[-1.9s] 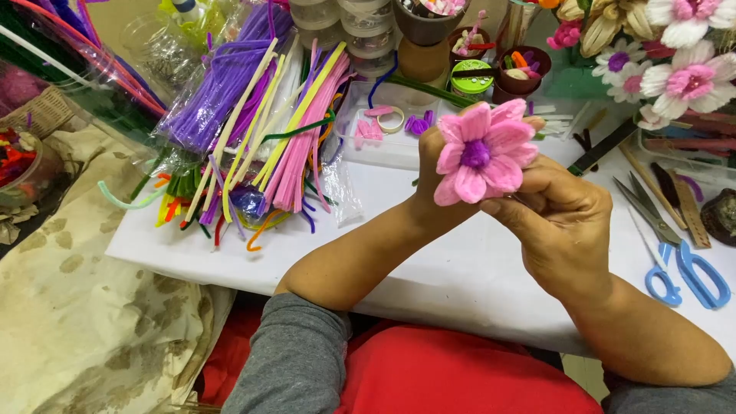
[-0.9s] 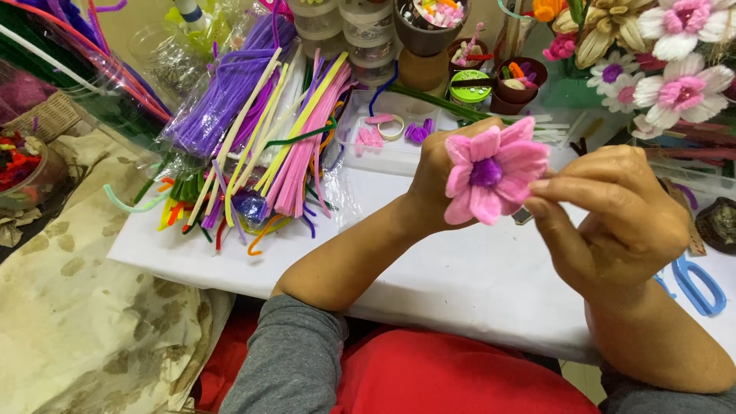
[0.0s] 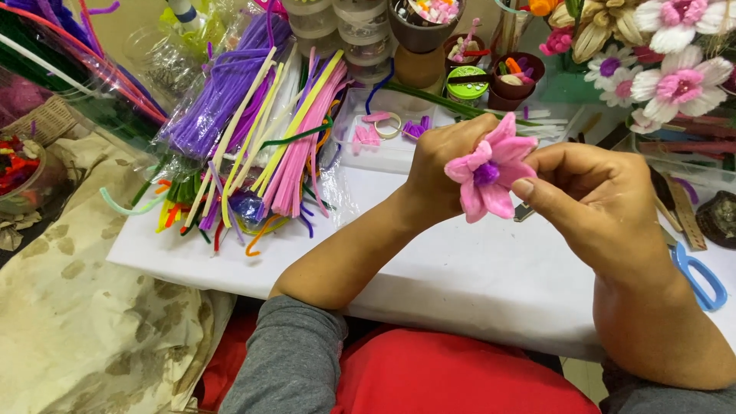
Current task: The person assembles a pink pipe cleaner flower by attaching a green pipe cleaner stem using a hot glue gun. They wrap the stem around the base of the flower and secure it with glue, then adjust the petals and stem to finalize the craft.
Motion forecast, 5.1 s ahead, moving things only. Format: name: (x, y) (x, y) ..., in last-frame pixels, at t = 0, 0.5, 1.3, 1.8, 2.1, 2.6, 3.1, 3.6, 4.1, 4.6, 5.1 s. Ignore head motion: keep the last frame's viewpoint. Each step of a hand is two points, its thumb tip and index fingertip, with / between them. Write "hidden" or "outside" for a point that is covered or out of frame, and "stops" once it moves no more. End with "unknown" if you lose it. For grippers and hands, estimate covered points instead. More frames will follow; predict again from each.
pink pipe cleaner flower: (490, 171) (490, 174) (501, 183) (496, 177) (497, 179) (503, 170) (501, 170) (498, 180) (496, 176) (511, 176) (501, 180)
left hand: (526, 179)/(510, 133) (522, 190)/(513, 145) (513, 169)/(504, 169) (520, 178)/(500, 167) (514, 192)/(534, 150) (506, 159)/(505, 152) (521, 162)/(510, 155) (524, 187)/(499, 167) (521, 195)/(531, 153) (525, 175)/(509, 156) (526, 195)/(505, 178)
right hand: (517, 185)/(516, 178) (515, 177)/(507, 174) (526, 163)/(531, 162) (508, 165)/(511, 174) (518, 165)/(520, 157) (541, 149)/(555, 159) (525, 154)/(532, 162) (518, 171)/(517, 179) (512, 175)/(522, 173) (536, 141)/(557, 154) (561, 142)/(540, 162)

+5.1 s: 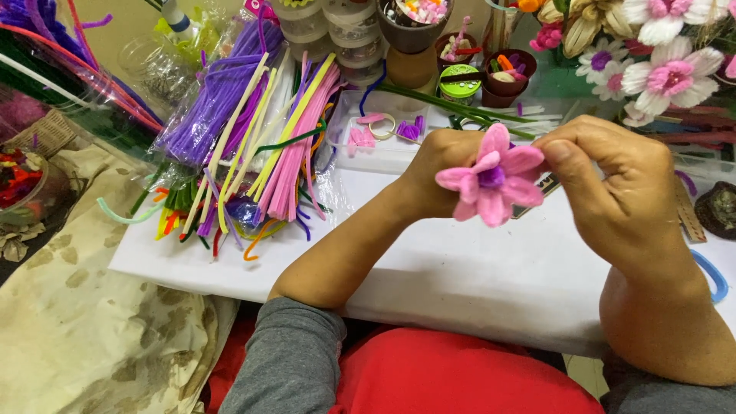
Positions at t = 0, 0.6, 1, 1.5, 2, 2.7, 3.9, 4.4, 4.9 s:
pink pipe cleaner flower: (492, 177) (497, 175) (494, 184) (486, 184) (481, 190) (480, 184) (451, 136) (424, 165) (497, 56)
left hand: (517, 191)/(497, 175) (505, 168)/(497, 167) (503, 179)/(477, 182) (502, 182)/(472, 185) (503, 186)/(470, 188) (510, 188)/(476, 185) (435, 135)/(449, 121) (462, 104)/(416, 121) (474, 112)/(509, 93)
right hand: (549, 137)/(530, 158) (530, 145)/(543, 167) (511, 170)/(515, 174) (499, 180)/(507, 191) (520, 178)/(523, 182) (514, 180)/(504, 191) (534, 156)/(544, 148) (454, 211)/(468, 217) (479, 167)/(471, 168)

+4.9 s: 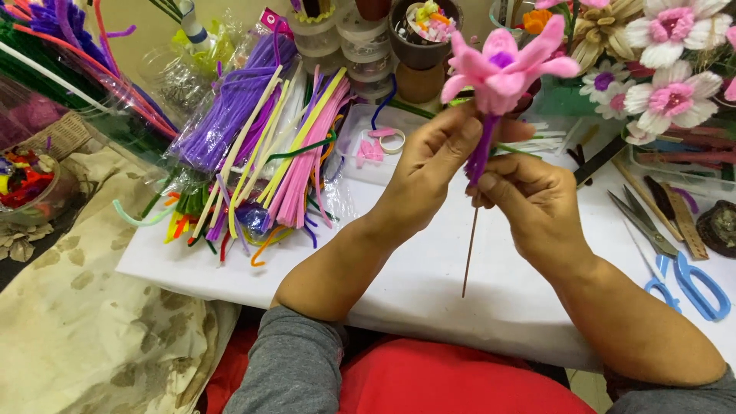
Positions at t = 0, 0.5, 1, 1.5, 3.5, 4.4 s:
pink pipe cleaner flower: (500, 76) (501, 95) (444, 229) (451, 166) (461, 150) (456, 154)
long green pipe cleaner: (425, 113) (425, 113) (425, 113) (460, 111) (502, 242) (502, 242)
left hand: (478, 127)/(510, 110) (445, 133)/(457, 110) (446, 190)/(440, 198) (407, 173)/(423, 165) (447, 179)/(462, 192) (447, 184)/(457, 192)
right hand: (481, 179)/(474, 180) (542, 162)/(535, 150) (551, 169)/(543, 162) (474, 136)/(479, 132) (681, 282)/(671, 273) (507, 234)/(508, 242)

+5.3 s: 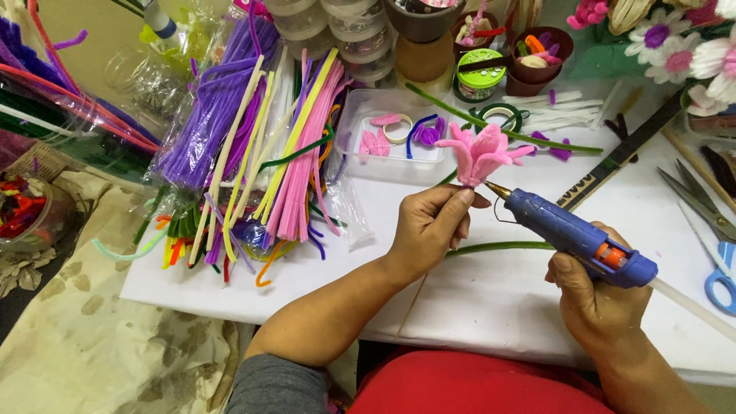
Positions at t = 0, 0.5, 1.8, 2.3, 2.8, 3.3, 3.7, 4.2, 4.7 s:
pink pipe cleaner flower: (481, 154) (488, 155) (489, 157) (479, 143) (494, 160) stops
blue hot glue gun: (572, 235) (580, 235) (578, 238) (574, 247) (578, 255) (561, 257) (560, 251) stops
left hand: (466, 193)/(486, 203) (469, 191)/(486, 216) (461, 188)/(462, 226) (455, 184)/(485, 202) (464, 193)/(459, 203) (468, 195)/(453, 207) stops
right hand: (558, 254)/(572, 235) (562, 253)/(571, 242) (565, 254)/(567, 252) (560, 269)/(558, 264) (563, 271)/(573, 255) (550, 267)/(563, 257) (549, 263)/(566, 258) stops

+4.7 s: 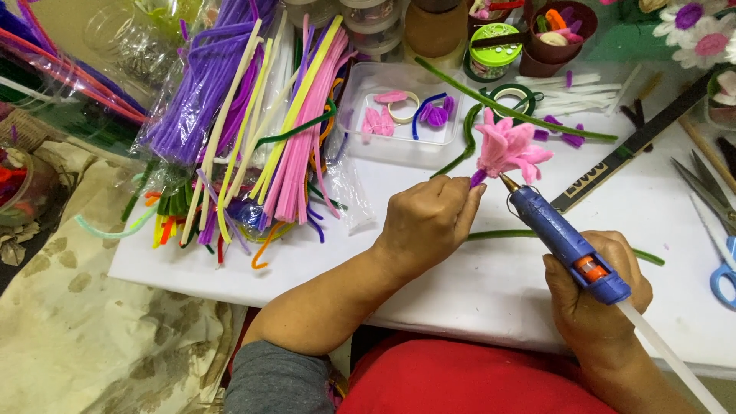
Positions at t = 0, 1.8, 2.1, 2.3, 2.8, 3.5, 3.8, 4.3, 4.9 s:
pink pipe cleaner flower: (506, 149) (456, 91) (454, 93) (448, 99) (449, 103) (487, 135) (489, 136) (492, 140) (497, 146)
long green pipe cleaner: (529, 233) (529, 233) (529, 233) (537, 237) (556, 161) (519, 182) (510, 180) stops
left hand: (477, 186)/(461, 199) (439, 134)/(457, 142) (438, 138)/(452, 145) (437, 144)/(450, 153) (436, 142)/(449, 151) (467, 175)/(468, 184) (468, 177)/(465, 189) (465, 174)/(465, 190) (464, 166)/(475, 198)

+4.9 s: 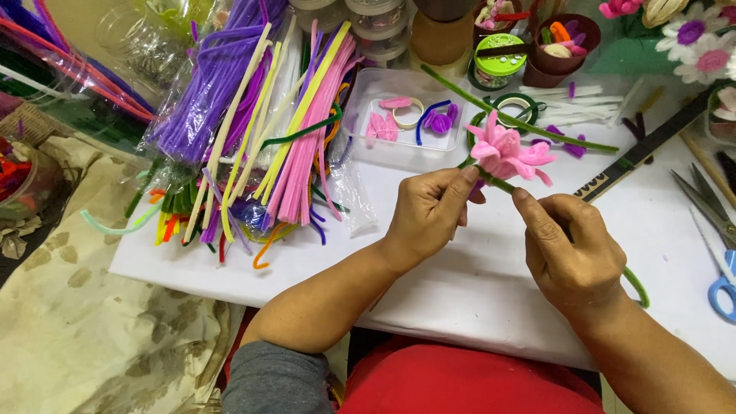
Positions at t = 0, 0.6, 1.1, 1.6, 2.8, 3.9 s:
pink pipe cleaner flower: (505, 153) (512, 163) (517, 170) (529, 207) (512, 250) (513, 233)
long green pipe cleaner: (511, 190) (508, 191) (509, 204) (496, 224) (621, 170) (618, 302)
left hand: (472, 172)/(481, 204) (475, 169)/(489, 217) (479, 176)/(486, 228) (489, 200)/(483, 255) (497, 256)/(462, 255) (495, 252)/(466, 254)
right hand: (547, 200)/(523, 193) (538, 201)/(523, 195) (540, 214)/(526, 211) (535, 231)/(537, 223) (527, 224)/(533, 234) (525, 270)/(512, 253)

